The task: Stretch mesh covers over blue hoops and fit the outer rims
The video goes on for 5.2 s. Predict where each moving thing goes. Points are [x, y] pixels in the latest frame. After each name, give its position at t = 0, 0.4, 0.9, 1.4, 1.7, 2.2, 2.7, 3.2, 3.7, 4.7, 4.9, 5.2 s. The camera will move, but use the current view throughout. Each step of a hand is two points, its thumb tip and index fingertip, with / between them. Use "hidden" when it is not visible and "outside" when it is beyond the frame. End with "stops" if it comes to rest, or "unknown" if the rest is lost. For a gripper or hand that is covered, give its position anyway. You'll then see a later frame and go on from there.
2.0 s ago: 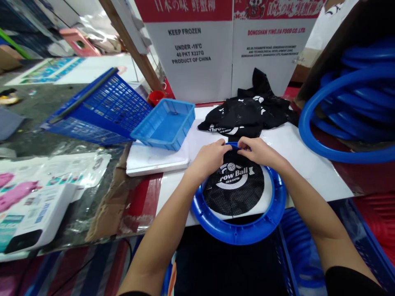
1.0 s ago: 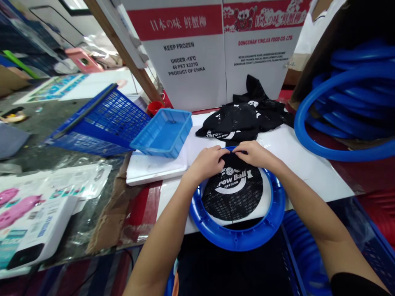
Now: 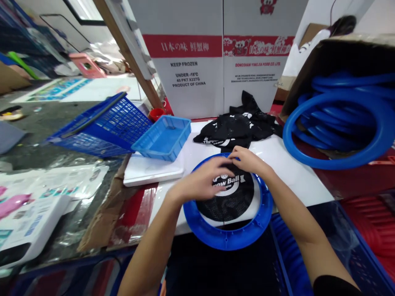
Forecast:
blue plastic hoop: [228, 201] [228, 198] [229, 199] [228, 185] [227, 185] [229, 183] [230, 183] [230, 184] [234, 188] [223, 216] stops
black Throw Ball mesh cover: [227, 190] [230, 188] [230, 188] [231, 179] [228, 180] [229, 181] [231, 181] [231, 182] [232, 184] [220, 199] stops
left hand: [219, 187]/[232, 178] [231, 218]/[236, 217] [232, 208]/[239, 209] [230, 201]/[236, 201] [230, 210]/[234, 210] [230, 211]/[235, 216] [232, 212]/[234, 217] [231, 213]/[233, 219] [214, 197]/[219, 186] [220, 169]/[217, 170] [219, 169]/[217, 168] [218, 167]/[217, 166]
right hand: [233, 158]/[226, 159] [232, 157]/[226, 158] [239, 209]/[230, 207] [242, 199]/[235, 201] [241, 207]/[237, 210] [250, 209]/[245, 213] [249, 211]/[246, 215] [251, 211]/[247, 216] [244, 181]/[237, 182] [227, 166]/[226, 167] stops

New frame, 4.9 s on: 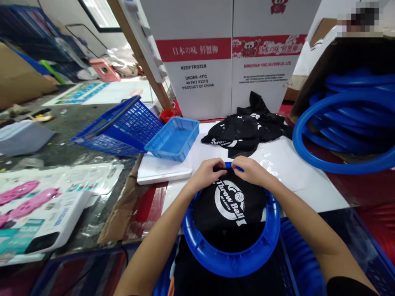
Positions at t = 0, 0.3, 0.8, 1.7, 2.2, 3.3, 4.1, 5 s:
blue plastic hoop: [231, 220] [231, 219] [231, 218] [233, 217] [231, 218] [233, 204] [237, 203] [229, 211]
left hand: [226, 170]/[224, 170] [225, 168]/[225, 168] [224, 170]/[233, 170] [225, 169]/[230, 170] [223, 166]/[226, 165] [214, 168]/[216, 161] [222, 169]/[225, 165] [227, 187]/[231, 174]
right hand: [235, 168]/[233, 171] [236, 167]/[232, 169] [237, 166]/[231, 168] [240, 167]/[231, 170] [227, 165]/[227, 168] [252, 151]/[247, 152] [250, 168]/[242, 172] [236, 178]/[236, 175]

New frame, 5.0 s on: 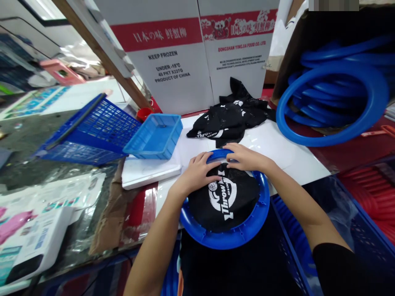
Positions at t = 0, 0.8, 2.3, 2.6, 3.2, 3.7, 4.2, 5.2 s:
blue plastic hoop: [225, 199] [229, 206] [229, 204] [229, 204] [230, 203] [228, 203] [237, 193] [239, 210]
black Throw Ball mesh cover: [223, 195] [226, 198] [227, 195] [227, 195] [228, 195] [226, 195] [236, 188] [236, 202]
left hand: [220, 177]/[222, 164] [214, 164]/[214, 165] [212, 158]/[212, 161] [211, 159]/[212, 161] [218, 161]/[221, 162] [214, 162]/[218, 163] [214, 162]/[210, 160] [223, 178]/[220, 176]
right hand: [228, 167]/[227, 164] [226, 159]/[226, 161] [225, 156]/[221, 160] [225, 155]/[220, 159] [225, 156]/[220, 160] [232, 161]/[229, 159] [237, 169]/[230, 160] [230, 163]/[232, 163]

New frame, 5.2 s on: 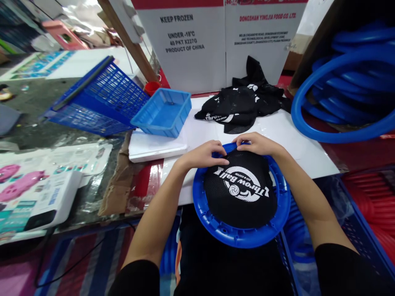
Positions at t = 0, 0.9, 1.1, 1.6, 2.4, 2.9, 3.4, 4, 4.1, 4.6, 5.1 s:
blue plastic hoop: [241, 195] [240, 194] [239, 192] [239, 192] [239, 193] [238, 191] [234, 190] [238, 192] stops
black Throw Ball mesh cover: [239, 187] [238, 185] [238, 184] [237, 184] [236, 184] [236, 184] [233, 182] [236, 184] stops
left hand: [228, 163]/[225, 161] [220, 151]/[219, 153] [220, 148]/[220, 151] [219, 148]/[220, 151] [219, 150]/[219, 149] [219, 149]/[220, 150] [220, 148]/[219, 150] [221, 155]/[217, 155] [221, 155]/[217, 156] [224, 151]/[222, 152] [223, 151]/[220, 152]
right hand: [237, 149]/[239, 149] [238, 145]/[237, 147] [238, 144]/[236, 146] [238, 144]/[236, 147] [238, 145]/[237, 147] [239, 144]/[237, 147] [239, 144]/[238, 146] [240, 144]/[237, 147] [237, 143]/[232, 145] [231, 149]/[232, 149] [231, 145]/[231, 146]

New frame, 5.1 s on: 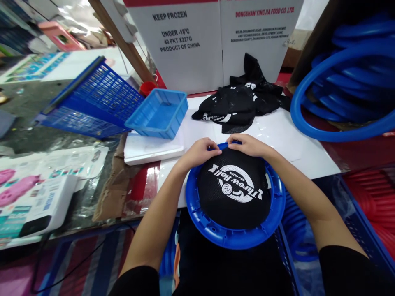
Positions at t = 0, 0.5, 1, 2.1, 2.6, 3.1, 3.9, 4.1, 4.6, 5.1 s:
blue plastic hoop: [235, 196] [235, 194] [235, 195] [234, 195] [234, 194] [244, 176] [240, 182] [240, 183] [239, 182] [233, 175]
black Throw Ball mesh cover: [233, 187] [233, 186] [233, 186] [233, 186] [233, 185] [243, 170] [239, 175] [239, 175] [238, 175] [232, 169]
left hand: [221, 152]/[219, 153] [219, 149]/[217, 151] [219, 148]/[218, 150] [217, 148]/[218, 150] [224, 150]/[222, 152] [222, 149]/[221, 147] [216, 145]/[220, 145] [214, 144]/[219, 147] [214, 145]/[220, 147] [209, 145]/[212, 133]
right hand: [229, 146]/[229, 147] [229, 145]/[228, 147] [229, 145]/[228, 147] [229, 147]/[229, 148] [238, 135]/[235, 137] [247, 148]/[248, 146] [241, 146]/[240, 147] [241, 145]/[240, 147] [242, 146]/[239, 147] [248, 158]/[243, 149]

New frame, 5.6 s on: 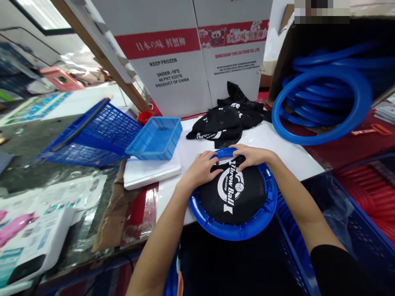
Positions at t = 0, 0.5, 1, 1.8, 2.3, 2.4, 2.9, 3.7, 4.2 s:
left hand: [221, 169]/[218, 166] [219, 166]/[216, 166] [214, 159]/[211, 160] [211, 158]/[210, 156] [210, 159]/[212, 157] [211, 159]/[212, 158] [212, 159]/[213, 158] [212, 159]/[213, 155] [209, 167]/[207, 169]
right hand: [237, 171]/[234, 162] [240, 164]/[241, 159] [235, 152]/[235, 152] [236, 152]/[237, 154] [237, 153]/[240, 154] [238, 154]/[240, 154] [238, 153]/[238, 154] [237, 153]/[239, 154] [234, 149]/[234, 151]

